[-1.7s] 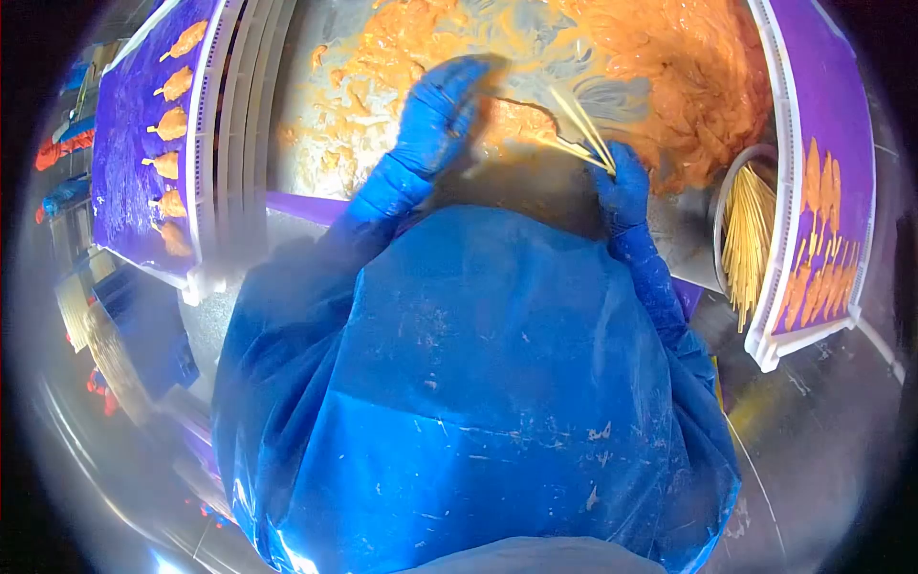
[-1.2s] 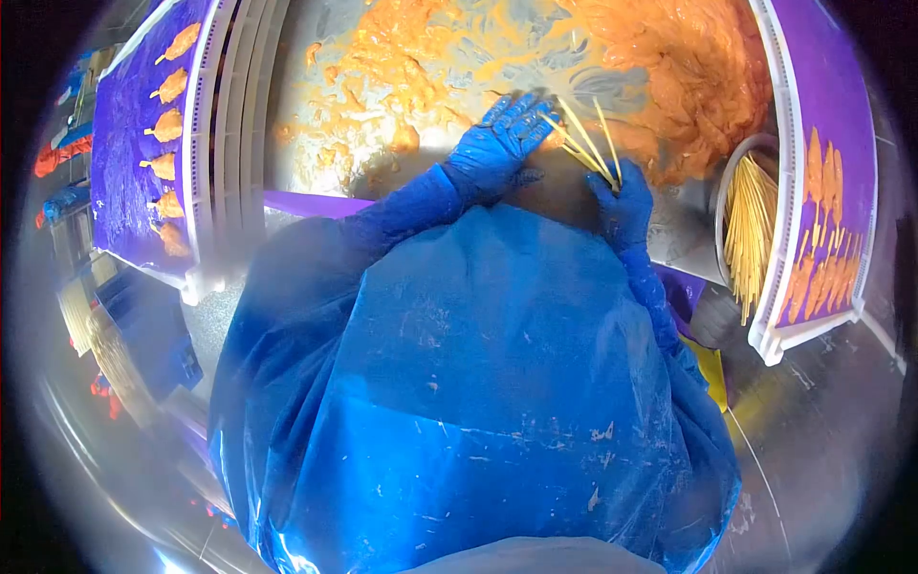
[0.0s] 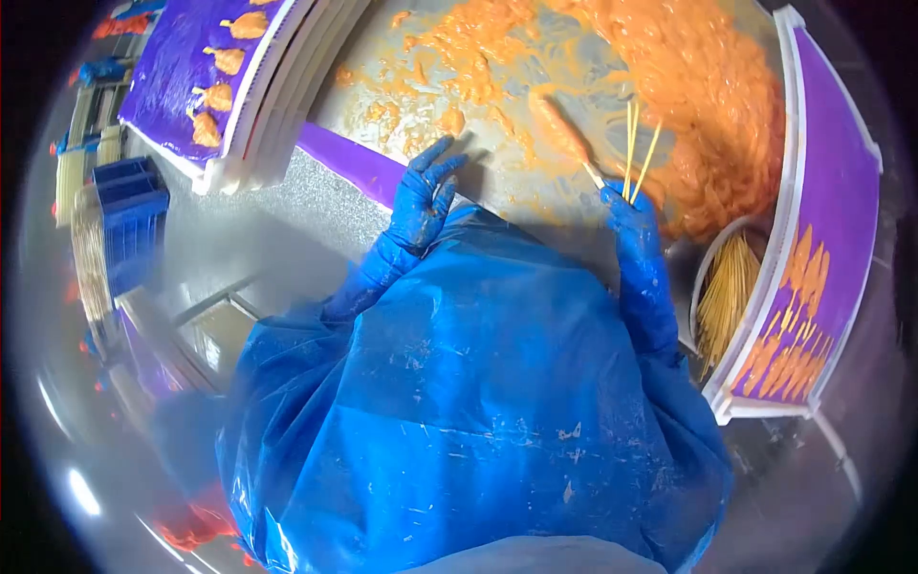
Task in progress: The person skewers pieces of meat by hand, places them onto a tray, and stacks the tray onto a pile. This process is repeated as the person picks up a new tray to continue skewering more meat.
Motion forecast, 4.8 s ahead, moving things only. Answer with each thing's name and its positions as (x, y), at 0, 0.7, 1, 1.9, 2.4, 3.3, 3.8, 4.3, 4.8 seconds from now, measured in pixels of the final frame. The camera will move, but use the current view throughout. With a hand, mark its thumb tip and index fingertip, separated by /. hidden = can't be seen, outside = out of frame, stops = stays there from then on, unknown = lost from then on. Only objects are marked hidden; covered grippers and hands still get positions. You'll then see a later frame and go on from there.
orange meat on a wooden skewer: (562, 132) outside outside hidden hidden outside stops
bunch of wooden skewer sticks: (637, 155) hidden hidden hidden outside (653, 244) (644, 208) (632, 217) (628, 219)
orange meat piece for a skewer: hidden hidden hidden hidden hidden (603, 164) (593, 161) (588, 164) (587, 173)
left hand: (454, 182)/(464, 159) (139, 204)/(138, 167) (104, 168)/(110, 136) (109, 151)/(129, 132) (124, 74)/(153, 32) (582, 155)/(593, 155) (594, 165)/(609, 161) (583, 167)/(601, 165) (581, 172)/(599, 165)
right hand: (604, 194)/(603, 187) outside unknown

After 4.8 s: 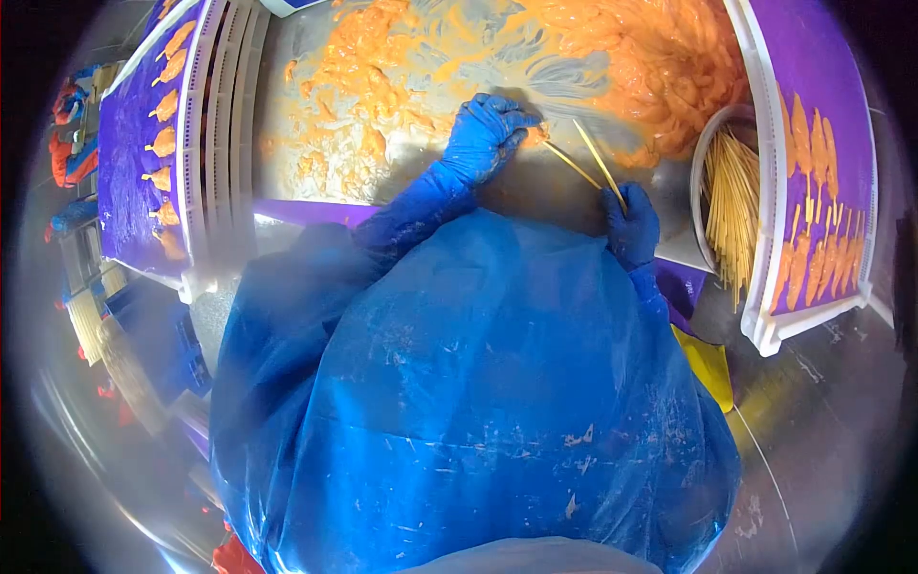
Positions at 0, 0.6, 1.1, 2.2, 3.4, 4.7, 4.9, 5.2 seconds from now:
bunch of wooden skewer sticks: (597, 164) (595, 150) (610, 150) (595, 144) (572, 132) (558, 121) stops
orange meat piece for a skewer: (528, 135) (526, 133) (529, 134) (528, 135) (522, 132) (507, 126) stops
left hand: (521, 137)/(536, 121) (523, 138)/(536, 121) (526, 138)/(540, 122) (524, 137)/(532, 121) (514, 136)/(521, 120) (492, 123)/(492, 102) (486, 124)/(486, 105) (485, 122)/(485, 107)
right hand: (608, 193)/(617, 199) (604, 181)/(615, 189) (628, 174)/(640, 179) (608, 171)/(621, 177) (588, 161)/(598, 168) (573, 146)/(585, 152) (574, 146)/(586, 152) (565, 148)/(577, 156)

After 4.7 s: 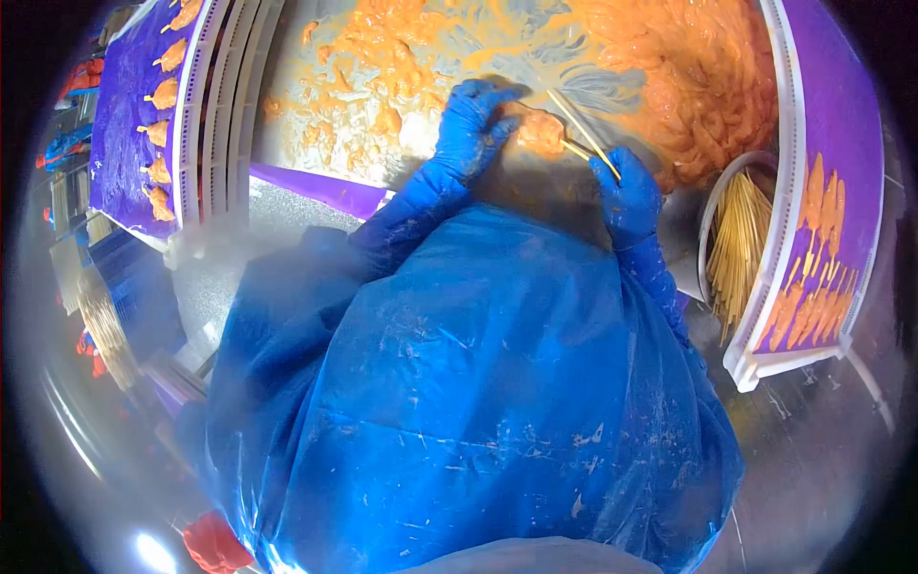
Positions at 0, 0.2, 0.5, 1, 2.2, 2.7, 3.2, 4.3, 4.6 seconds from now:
bunch of wooden skewer sticks: (585, 133) (584, 134) (580, 130) (576, 130) (572, 106) (573, 101) (636, 127) (606, 124) (639, 136)
orange meat piece for a skewer: (534, 129) (533, 131) (530, 126) (529, 126) (546, 143) (540, 140) (534, 137) (519, 115) (548, 116)
left hand: (519, 124)/(523, 102) (512, 122)/(516, 104) (511, 120)/(515, 106) (512, 117)/(516, 107) (552, 167)/(558, 109) (561, 162)/(574, 121) (539, 163)/(533, 100) (563, 191)/(595, 163) (399, 202)/(403, 169)
right hand: (596, 162)/(606, 170) (597, 161)/(607, 169) (587, 161)/(597, 171) (586, 162)/(596, 166) (580, 144)/(582, 144) (579, 138)/(584, 138) (616, 163)/(609, 163) (591, 159)/(590, 160) (623, 174)/(612, 161)

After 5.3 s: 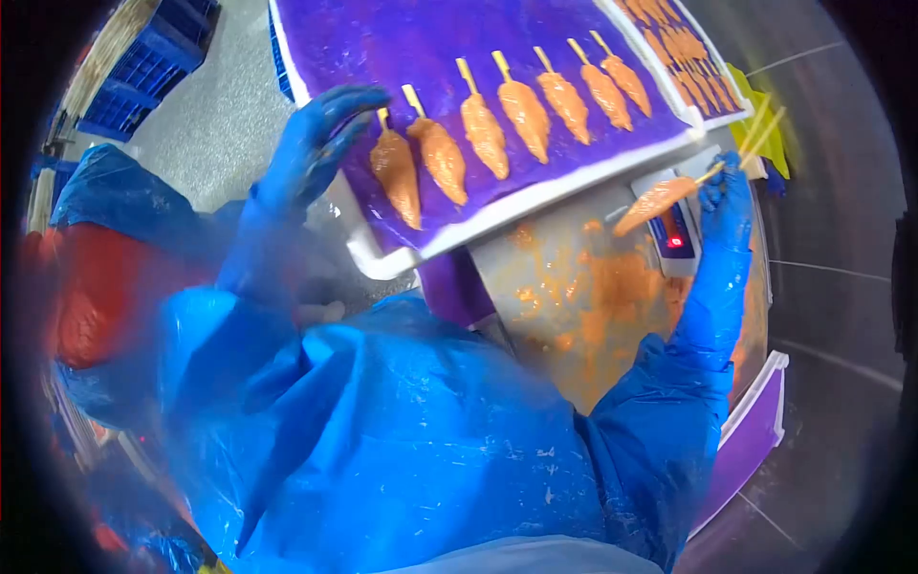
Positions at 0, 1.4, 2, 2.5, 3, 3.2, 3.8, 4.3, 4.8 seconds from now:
bunch of wooden skewer sticks: (759, 132) (733, 91) (685, 79) (653, 74) (673, 74) (683, 85) (675, 133) (689, 219) (668, 246)
orange meat piece for a skewer: (656, 202) (685, 186) (661, 96) stops
left hand: (368, 121)/(386, 100) (618, 52)/(629, 49) (612, 70)/(624, 66) (617, 92)/(638, 84) (618, 96)/(640, 93) (616, 87)/(638, 82) (591, 112)/(615, 107) (566, 99)/(596, 99) (578, 124)/(594, 127)
right hand: (729, 155)/(714, 153) (720, 105)/(709, 115) (630, 32)/(635, 30) (655, 98)/(668, 95) (676, 95)/(684, 101) (694, 124)/(698, 127) (690, 169)/(689, 178) (691, 254)/(686, 257) (666, 285)/(658, 286)

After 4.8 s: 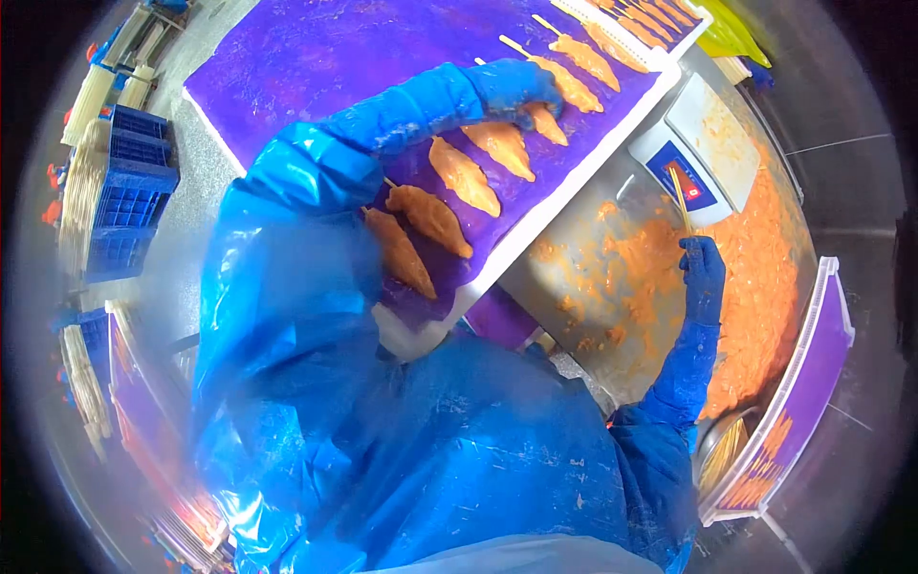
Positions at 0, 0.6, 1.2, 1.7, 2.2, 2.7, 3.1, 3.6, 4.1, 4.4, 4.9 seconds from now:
bunch of wooden skewer sticks: (680, 201) (679, 229) (688, 253) (670, 243) (674, 253) (674, 265) (638, 275) (649, 339) (658, 368) stops
orange meat piece for a skewer: hidden hidden hidden hidden hidden hidden hidden hidden hidden (690, 300) (668, 339)
left hand: (539, 116)/(557, 110) (473, 155)/(508, 134) (397, 232)/(415, 222) (372, 269)/(397, 257) (386, 252)/(416, 232) (437, 195)/(467, 176) (440, 159)/(461, 136) (587, 318)/(598, 310) (706, 322)/(720, 315) (680, 300)/(695, 292) (656, 330)/(667, 326)
right hand: (690, 244)/(683, 247) (685, 273)/(676, 271) (686, 292)/(675, 291) (673, 284)/(662, 281) (674, 292)/(663, 289) (667, 303)/(662, 297) (628, 303)/(630, 303) (640, 363)/(640, 360) (648, 390)/(645, 388) stops

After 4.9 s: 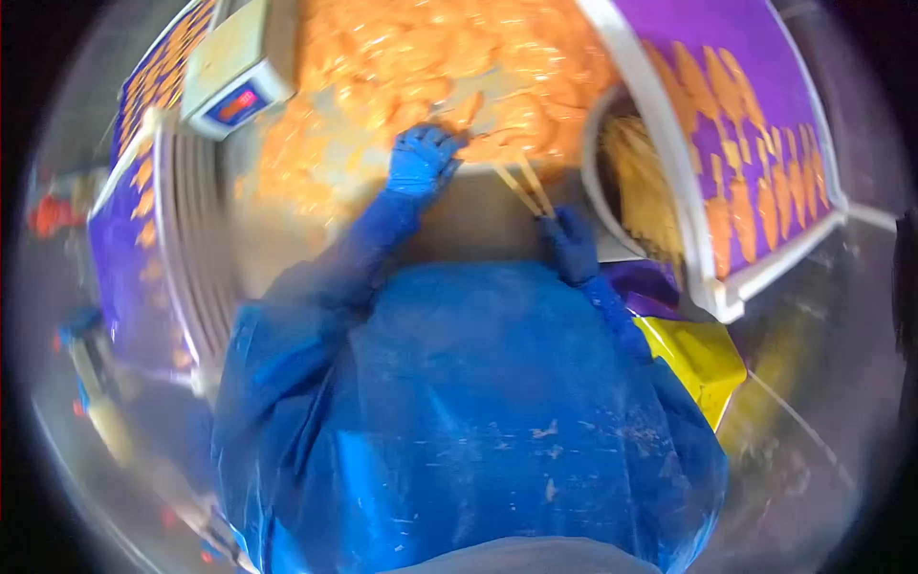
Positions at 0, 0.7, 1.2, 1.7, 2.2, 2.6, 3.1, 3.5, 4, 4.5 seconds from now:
bunch of wooden skewer sticks: (526, 189) (479, 202) (482, 201) (484, 199) (480, 210) (467, 198) (459, 195) (465, 196) (455, 195) (448, 189)
orange meat piece for a skewer: (485, 148) (404, 225) (432, 214) (440, 209) (405, 201) (390, 204) (400, 199) (406, 198) (410, 198) (399, 199)
left hand: (454, 159)/(461, 140) (393, 251)/(392, 221) (426, 226)/(423, 195) (452, 232)/(444, 183) (393, 229)/(372, 194) (373, 210)/(370, 188) (393, 209)/(395, 192) (402, 206)/(405, 189) (405, 207)/(408, 189) (388, 202)/(386, 184)
right hand: (541, 222)/(539, 223) (507, 228)/(508, 221) (507, 232)/(508, 231) (506, 231)/(509, 230) (507, 233)/(514, 223) (498, 216)/(501, 213) (485, 212)/(494, 209) (490, 212)/(496, 208) (479, 208)/(486, 204) (469, 202)/(474, 200)

